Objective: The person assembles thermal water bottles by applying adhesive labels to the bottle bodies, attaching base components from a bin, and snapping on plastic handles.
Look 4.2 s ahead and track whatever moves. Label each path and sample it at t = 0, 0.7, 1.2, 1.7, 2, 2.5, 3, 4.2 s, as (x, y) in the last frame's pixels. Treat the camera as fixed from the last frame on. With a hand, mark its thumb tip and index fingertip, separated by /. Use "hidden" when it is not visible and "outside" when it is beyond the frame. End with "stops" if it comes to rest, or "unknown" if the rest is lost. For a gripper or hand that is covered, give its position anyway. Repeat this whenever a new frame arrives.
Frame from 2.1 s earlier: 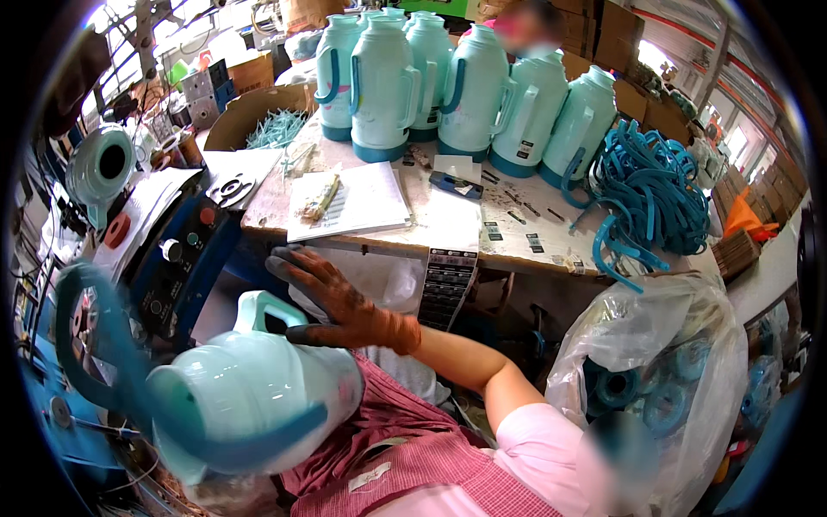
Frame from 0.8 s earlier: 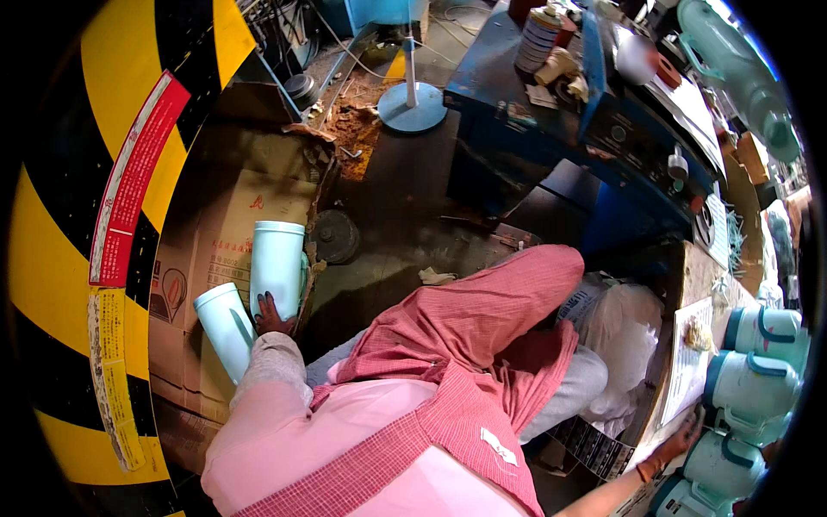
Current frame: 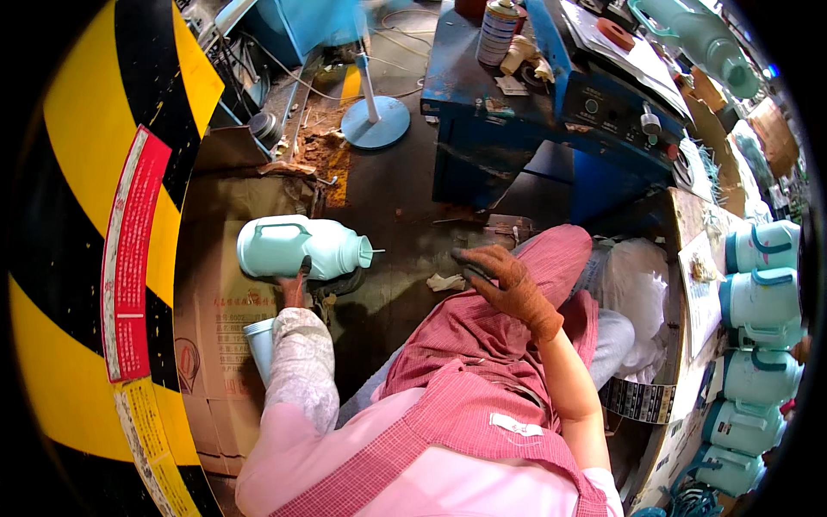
mint thermos body: (304, 248) (481, 178) (662, 219) (601, 219) (764, 234) (643, 279) (535, 290) (599, 285)
small black and white label: hidden hidden hidden hidden hidden (660, 395) (573, 382) hidden
left hand: (307, 266)/(273, 263) (505, 208)/(491, 169) (733, 253)/(753, 151) (680, 197)/(680, 180) unknown
right hand: (477, 276)/(470, 249) (490, 282)/(510, 233) (622, 336)/(645, 307) (655, 392)/(674, 393) (651, 391)/(669, 388) (655, 395)/(665, 393) (574, 387)/(591, 365) (625, 310)/(620, 310)

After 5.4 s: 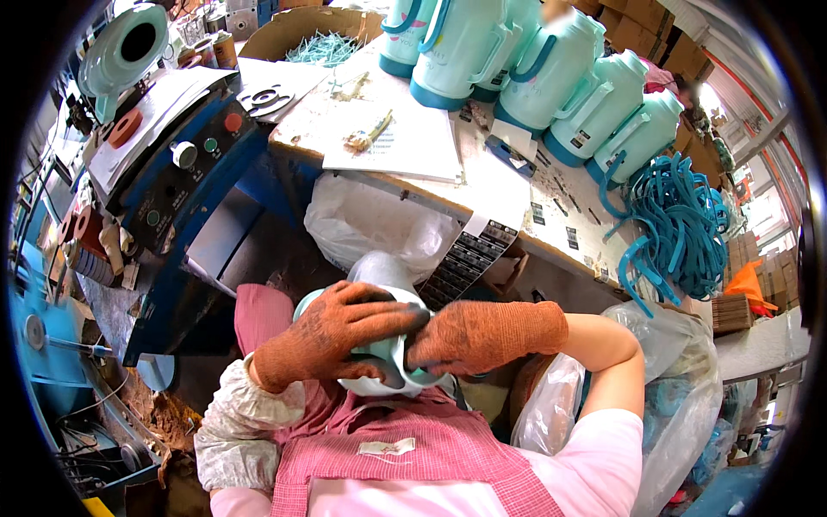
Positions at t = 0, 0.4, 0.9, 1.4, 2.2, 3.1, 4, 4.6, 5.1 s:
mint thermos body: (368, 346) (304, 266) (335, 323) (346, 329) (327, 317) (347, 308) (298, 227) (102, 47) hidden
mint thermos body with printed design: (123, 54) (123, 54) (123, 54) (123, 54) (123, 54) (123, 54) outside (353, 303) (353, 303)
small wiping wad: (481, 116) (464, 112) (450, 128) (433, 165) (322, 288) (436, 127) (436, 127) (436, 127) hidden
left hand: (383, 375)/(413, 315) (294, 182)/(268, 172) (332, 198)/(322, 190) (406, 212)/(414, 183) (294, 361)/(273, 265) (346, 337)/(381, 290) (382, 340)/(380, 326) (237, 188)/(233, 157) (215, 175)/(215, 158)
right hand: (433, 369)/(417, 359) (489, 119)/(474, 107) (447, 149)/(447, 115) (429, 172)/(420, 155) (350, 325)/(323, 297) (337, 175)/(323, 153) (382, 20)/outside (147, 65)/(123, 41) (633, 283)/(648, 271)

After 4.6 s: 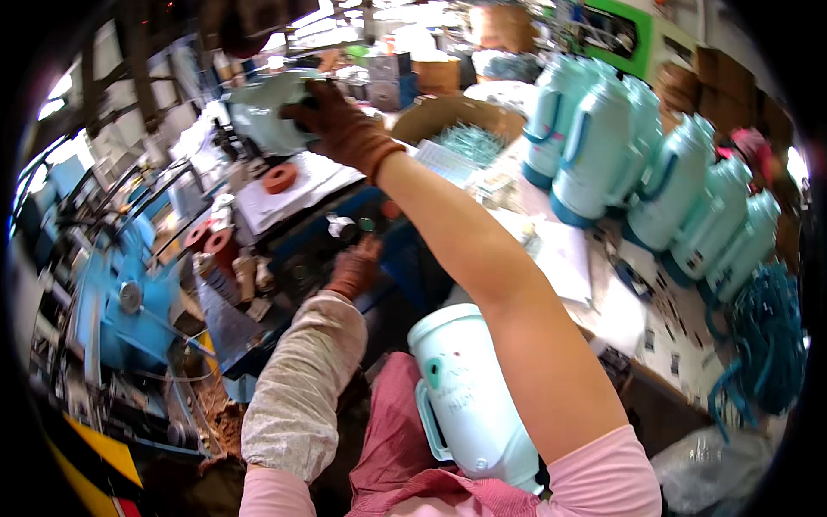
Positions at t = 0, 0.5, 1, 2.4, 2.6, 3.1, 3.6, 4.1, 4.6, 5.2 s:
mint thermos body: (274, 111) hidden hidden (293, 126) stops
mint thermos body with printed design: (472, 394) (472, 394) (472, 394) (488, 410) (463, 406) (462, 387) (465, 405) (454, 407) (431, 409) (412, 429)
teal round thermos base: hidden hidden hidden (529, 331) (475, 328) (457, 294) (463, 310) (459, 313) (420, 326) (388, 354)
clear plastic bag of teal bases: (711, 472) (711, 472) outside (674, 446) stops
left hand: (387, 272)/(387, 244) (365, 253)/(367, 237) (366, 272)/(367, 263) (481, 326)/(480, 266) (415, 368)/(448, 273) (415, 350)/(431, 259) (420, 368)/(419, 280) (438, 368)/(450, 294) (406, 378)/(386, 311) (388, 421)/(349, 338)
right hand: (319, 144)/(296, 114) (717, 402)/(732, 390) (674, 406)/(691, 406) (595, 331)/(582, 308) (538, 353)/(527, 305) (514, 292)/(505, 273) (519, 327)/(510, 286) (474, 355)/(495, 289) (474, 293)/(439, 287) (433, 300)/(404, 303)

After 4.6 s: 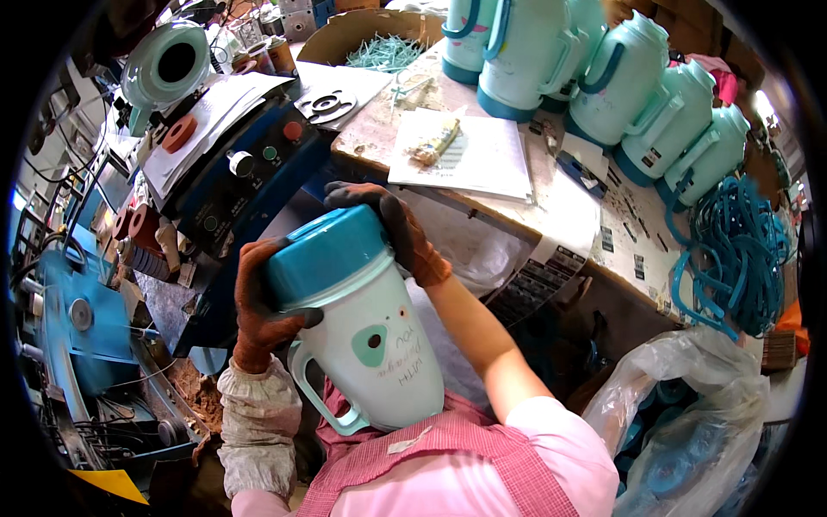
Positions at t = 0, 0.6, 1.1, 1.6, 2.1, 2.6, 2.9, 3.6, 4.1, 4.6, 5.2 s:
mint thermos body with printed design: (368, 343) (351, 369) (363, 365) (365, 348) (350, 336) (387, 305) (401, 348) (403, 375) (415, 385) (404, 377) (362, 254)
teal round thermos base: (326, 252) (291, 292) (294, 295) (319, 263) (291, 248) (372, 205) hidden hidden hidden hidden hidden
teal plastic carry handle: hidden hidden hidden hidden hidden (691, 287) (700, 214) (433, 216) (335, 293) (350, 265) (188, 99)
left hand: (320, 318)/(284, 242) (310, 374)/(242, 286) (296, 382)/(235, 304) (318, 327)/(281, 255) (315, 277)/(295, 227) (340, 341)/(343, 332) (396, 285)/(402, 267) (303, 390)/(340, 343) (343, 401)/(343, 385) (323, 370)/(331, 348) (332, 150)/(338, 117)
right hand: (386, 202)/(345, 201) (330, 219)/(300, 229) (335, 209)/(294, 238) (357, 206)/(328, 226) (308, 230)/(309, 217) (683, 296)/(693, 285) (687, 285)/(689, 272) (481, 308)/(474, 283) (435, 344)/(419, 312) (457, 306)/(413, 299) (515, 225)/(508, 124)

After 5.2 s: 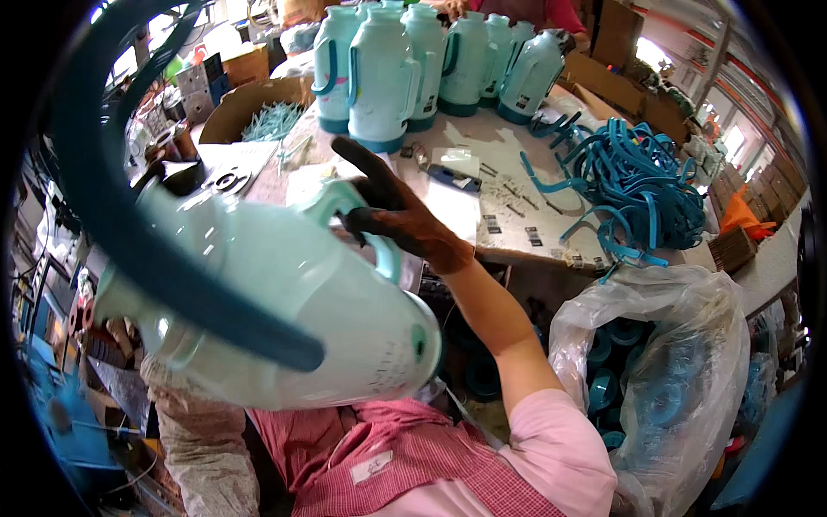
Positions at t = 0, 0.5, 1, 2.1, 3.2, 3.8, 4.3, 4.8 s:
mint thermos body with printed design: (271, 304) (563, 146) (480, 77) stops
mint thermos body: hidden hidden hidden outside (320, 376) (298, 387) (236, 409) (248, 345)
teal round thermos base: hidden (522, 213) (474, 115) stops
teal plastic carry handle: (110, 194) (538, 131) (479, 82) stops
small black and white label: hidden hidden hidden (382, 318) (376, 408) (369, 432) (339, 411) hidden
left hand: (218, 216)/(219, 189) (334, 293)/(346, 273) (227, 394)/(221, 380) outside (268, 308)/(253, 276) (229, 309)/(232, 294) (143, 406)/(133, 347) unknown
right hand: (351, 228)/(335, 155) (598, 167)/(622, 159) (460, 252)/(460, 230) (383, 321)/(376, 309) (379, 407)/(367, 365) (377, 434)/(366, 388) (393, 324)/(395, 314) (405, 377)/(409, 369)

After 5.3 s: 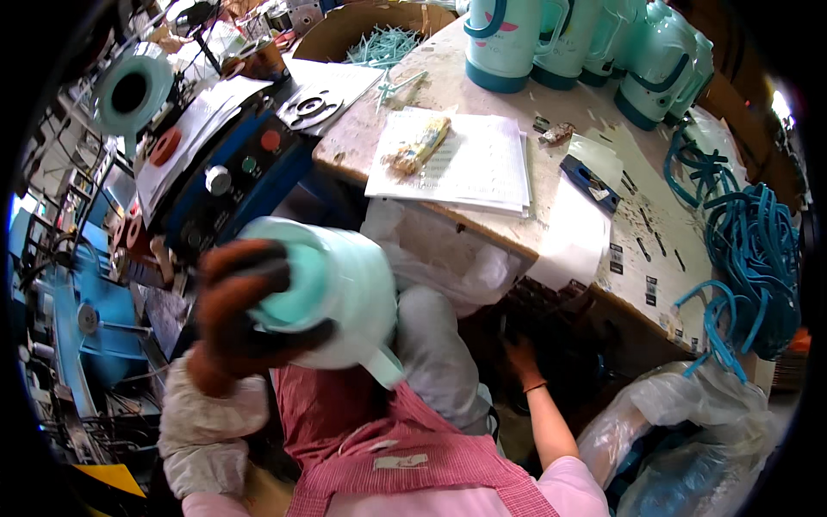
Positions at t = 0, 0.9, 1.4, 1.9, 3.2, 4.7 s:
mint thermos body: (323, 295) (358, 379) (373, 392) (372, 344) (350, 335) (385, 364)
small wiping wad: (557, 134) (557, 134) (551, 123) (546, 112) (396, 301) (523, 162)
left hand: (317, 314)/(283, 263) (438, 438)/(406, 364) (353, 431)/(368, 388) (357, 215)/(343, 214) (328, 349)/(341, 268) (350, 337)/(374, 287)
right hand: (499, 344)/(504, 332) (428, 414)/(413, 397) (535, 201)/(507, 177) (535, 132)/(542, 110) (430, 327)/(398, 297) (353, 234)/(354, 219)

